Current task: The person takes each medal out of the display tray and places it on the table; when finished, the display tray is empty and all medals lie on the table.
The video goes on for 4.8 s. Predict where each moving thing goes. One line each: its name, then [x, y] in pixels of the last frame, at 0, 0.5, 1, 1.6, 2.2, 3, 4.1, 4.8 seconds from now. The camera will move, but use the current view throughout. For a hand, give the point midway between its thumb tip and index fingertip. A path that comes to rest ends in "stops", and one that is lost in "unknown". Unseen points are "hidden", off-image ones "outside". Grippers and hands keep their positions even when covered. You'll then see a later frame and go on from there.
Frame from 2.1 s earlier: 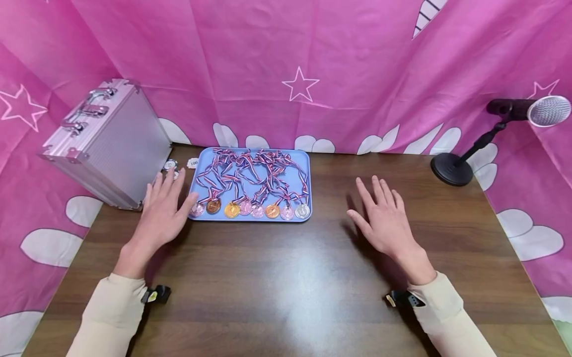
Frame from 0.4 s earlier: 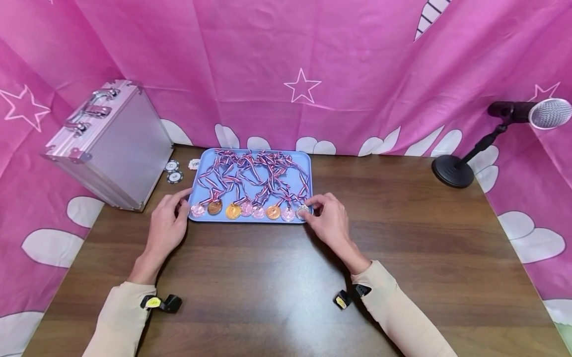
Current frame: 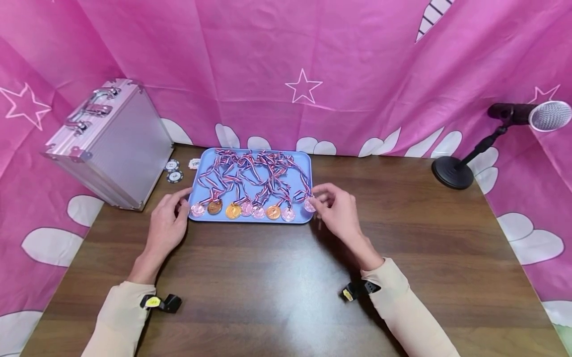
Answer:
silver medal with striped ribbon: [310, 204] [334, 173] [364, 143] [339, 205] [328, 207] hidden hidden [329, 208]
silver medal with striped ribbon: [288, 214] [288, 214] [288, 214] [288, 214] [288, 214] [288, 214] [289, 210] [316, 177]
right hand: [301, 196] [326, 166] [357, 134] [331, 199] [320, 203] [308, 205] [283, 204] [309, 169]

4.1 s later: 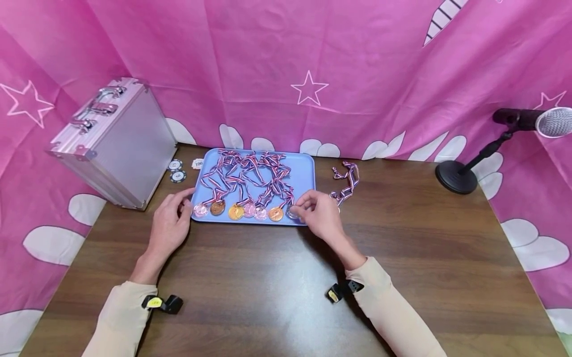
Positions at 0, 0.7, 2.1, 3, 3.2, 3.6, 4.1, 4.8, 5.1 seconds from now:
silver medal with striped ribbon: [292, 212] [320, 180] [354, 205] [346, 213] stops
right hand: [286, 205] [313, 171] [346, 198] [335, 208] [337, 208] [332, 211] [290, 212] [269, 213] [276, 213]

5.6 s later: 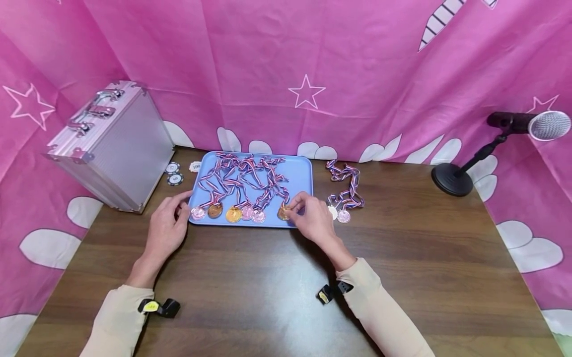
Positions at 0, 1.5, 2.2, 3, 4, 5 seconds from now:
bronze medal with striped ribbon: [284, 212] [326, 161] [383, 155] [365, 211] [359, 218] [359, 218]
right hand: [279, 210] [324, 154] [379, 149] [358, 206] [351, 214] [292, 216]

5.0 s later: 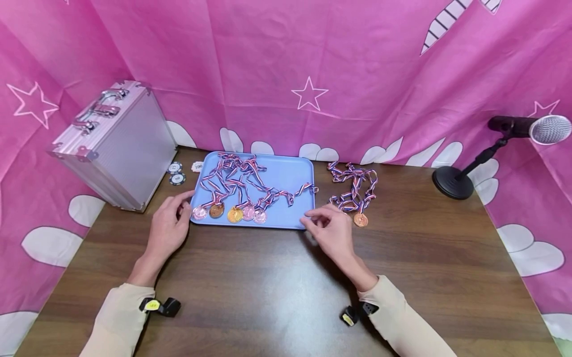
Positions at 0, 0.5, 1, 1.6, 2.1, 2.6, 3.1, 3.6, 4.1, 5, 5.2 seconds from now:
silver medal with striped ribbon: [260, 216] [260, 216] [260, 216] [272, 214] [278, 185] [282, 152] [318, 139] [419, 182] [434, 126] [378, 220] [377, 222]
right hand: [294, 217] [259, 218] [254, 214] [266, 211] [271, 177] [276, 148] [314, 134] [412, 170] [426, 122] [369, 214] [368, 217]

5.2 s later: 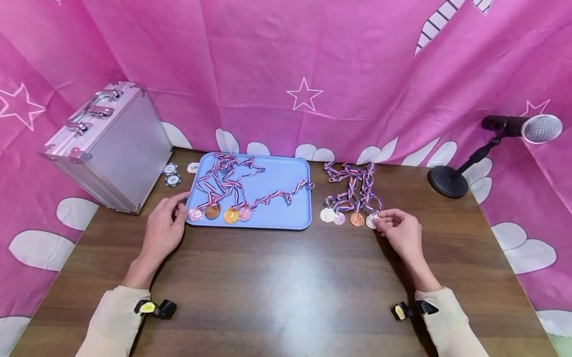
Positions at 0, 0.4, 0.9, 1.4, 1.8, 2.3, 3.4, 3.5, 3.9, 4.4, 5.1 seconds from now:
silver medal with striped ribbon: [244, 214] [244, 214] [244, 214] [244, 214] [244, 214] [244, 214] [259, 213] [263, 212] [286, 198] [344, 178] [395, 160]
right hand: [365, 217] [362, 218] [361, 216] [329, 217] [293, 217] [253, 215] [253, 208] [258, 207] [280, 191] [340, 170] [390, 156]

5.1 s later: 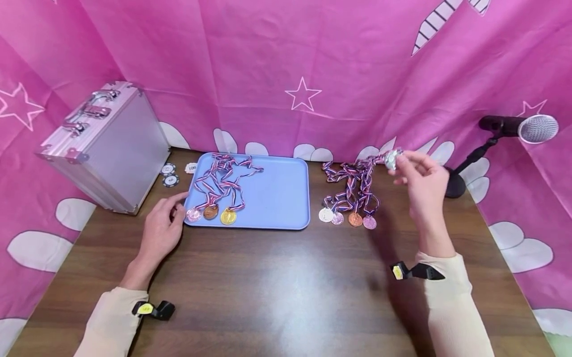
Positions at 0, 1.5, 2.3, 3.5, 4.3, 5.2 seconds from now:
silver medal with striped ribbon: [393, 160] [382, 224] stops
gold medal with striped ribbon: [228, 216] [228, 216] [228, 216] [227, 217] [246, 211] [295, 185]
right hand: [388, 156] [375, 218] [313, 219] [222, 214] [236, 205] [289, 180]

